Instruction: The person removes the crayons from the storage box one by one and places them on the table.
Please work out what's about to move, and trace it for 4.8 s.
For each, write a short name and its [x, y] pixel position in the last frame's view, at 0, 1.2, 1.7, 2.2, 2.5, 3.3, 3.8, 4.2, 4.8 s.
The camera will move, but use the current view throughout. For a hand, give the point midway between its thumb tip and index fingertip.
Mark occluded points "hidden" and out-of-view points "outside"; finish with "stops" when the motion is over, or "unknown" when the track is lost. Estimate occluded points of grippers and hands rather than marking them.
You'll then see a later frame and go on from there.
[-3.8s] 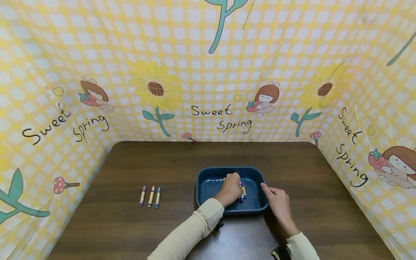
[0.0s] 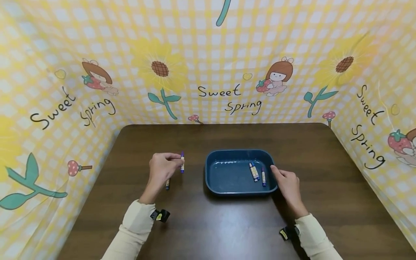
dark purple crayon: [183, 162] hidden hidden hidden hidden [175, 180] stops
left hand: [176, 159] [164, 176] [166, 176] [178, 162] [189, 158] [230, 159] [245, 168] [241, 172] [248, 171]

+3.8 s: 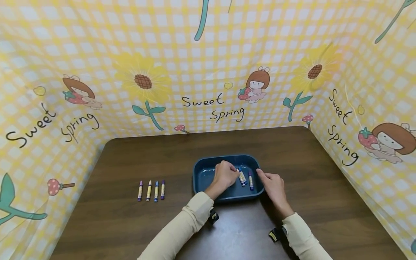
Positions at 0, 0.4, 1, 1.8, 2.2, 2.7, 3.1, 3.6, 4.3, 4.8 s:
pale pink crayon: [240, 178] [240, 178] hidden hidden hidden [235, 175] [231, 174] [221, 169] [194, 165] [170, 174]
left hand: [232, 173] [228, 177] [234, 176] [238, 173] [235, 173] [225, 176] [226, 174] [214, 167] [188, 165] [164, 174]

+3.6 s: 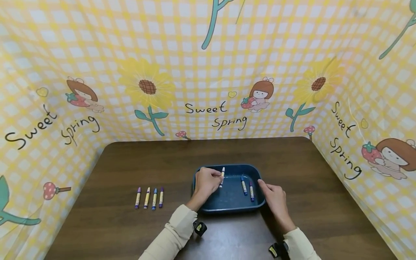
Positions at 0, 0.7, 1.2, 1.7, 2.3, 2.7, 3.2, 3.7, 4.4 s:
pale pink crayon: [222, 177] [196, 172] [171, 181] [165, 188] [169, 194] [169, 192] hidden hidden [168, 197]
left hand: [216, 174] [189, 172] [164, 181] [159, 186] [157, 195] [160, 194] [163, 189] [183, 175] [213, 172]

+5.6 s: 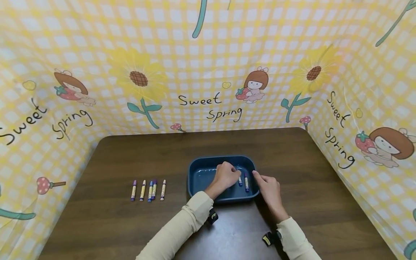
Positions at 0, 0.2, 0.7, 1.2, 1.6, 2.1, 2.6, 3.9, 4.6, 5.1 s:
blue crayon: [240, 179] [240, 179] hidden hidden hidden [232, 174] [223, 171] [169, 174] [169, 186] hidden
left hand: [229, 175] [230, 177] [236, 175] [238, 172] [237, 173] [223, 174] [216, 169] [162, 174] [157, 188] [164, 188]

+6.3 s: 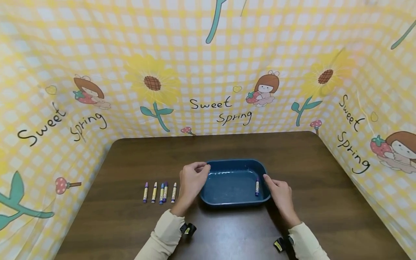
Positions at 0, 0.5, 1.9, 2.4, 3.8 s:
purple crayon: [257, 186] [257, 186] [257, 186] hidden [248, 178]
left hand: [202, 164] [230, 165] [254, 179] [257, 176] [241, 176]

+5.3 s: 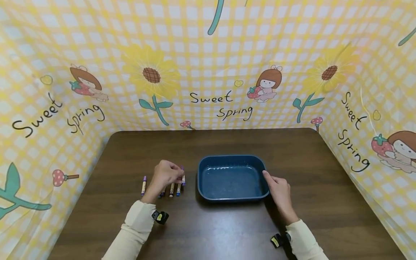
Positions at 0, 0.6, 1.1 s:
purple crayon: [183, 176] [187, 184] hidden
left hand: [176, 172] [177, 182] unknown

